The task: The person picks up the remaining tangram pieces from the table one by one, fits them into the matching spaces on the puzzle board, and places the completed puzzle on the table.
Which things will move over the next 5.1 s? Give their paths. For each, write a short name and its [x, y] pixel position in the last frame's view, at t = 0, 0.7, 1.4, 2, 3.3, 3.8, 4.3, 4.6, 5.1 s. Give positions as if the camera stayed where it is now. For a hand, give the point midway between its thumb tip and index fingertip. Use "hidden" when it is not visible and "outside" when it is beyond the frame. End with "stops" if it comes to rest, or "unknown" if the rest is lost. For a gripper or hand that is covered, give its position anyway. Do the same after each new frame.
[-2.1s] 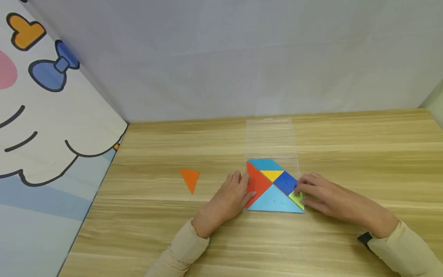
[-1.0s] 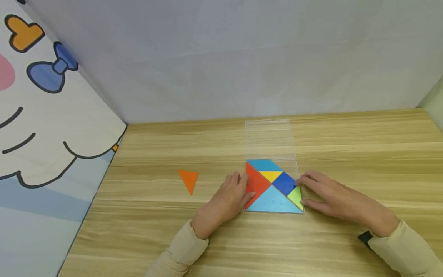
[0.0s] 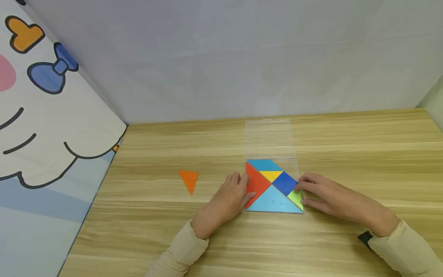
left hand: [246, 187] [243, 185] [225, 179] [209, 174] [194, 175] stops

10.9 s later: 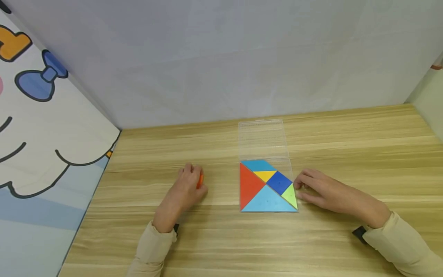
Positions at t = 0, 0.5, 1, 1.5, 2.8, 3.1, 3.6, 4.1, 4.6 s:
orange tangram triangle: [199, 180] [200, 179] [205, 176] [213, 174] [233, 168] [242, 167] [250, 165] [256, 164] [264, 163]
left hand: [200, 179] [203, 175] [207, 173] [215, 171] [234, 164] [242, 164] [249, 163] [255, 162] [262, 162]

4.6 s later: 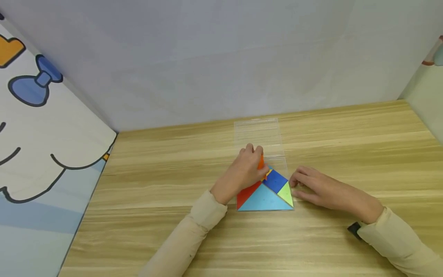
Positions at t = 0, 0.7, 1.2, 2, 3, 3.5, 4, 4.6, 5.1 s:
orange tangram triangle: [260, 162] [268, 167] [271, 167] [274, 166] [279, 167] [280, 167] [282, 167] [281, 165] [278, 165]
left hand: [258, 161] [266, 159] [264, 165] [268, 165] [270, 164] [273, 164] [276, 165] [270, 165] [264, 165]

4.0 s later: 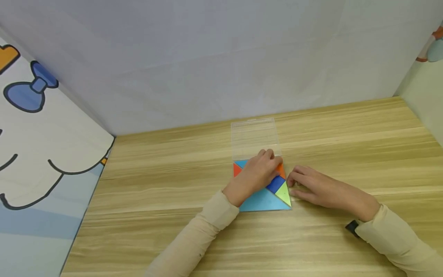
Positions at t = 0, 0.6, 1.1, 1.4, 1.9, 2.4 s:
left hand: [273, 165] [267, 165] [262, 165] [261, 167] [262, 170] unknown

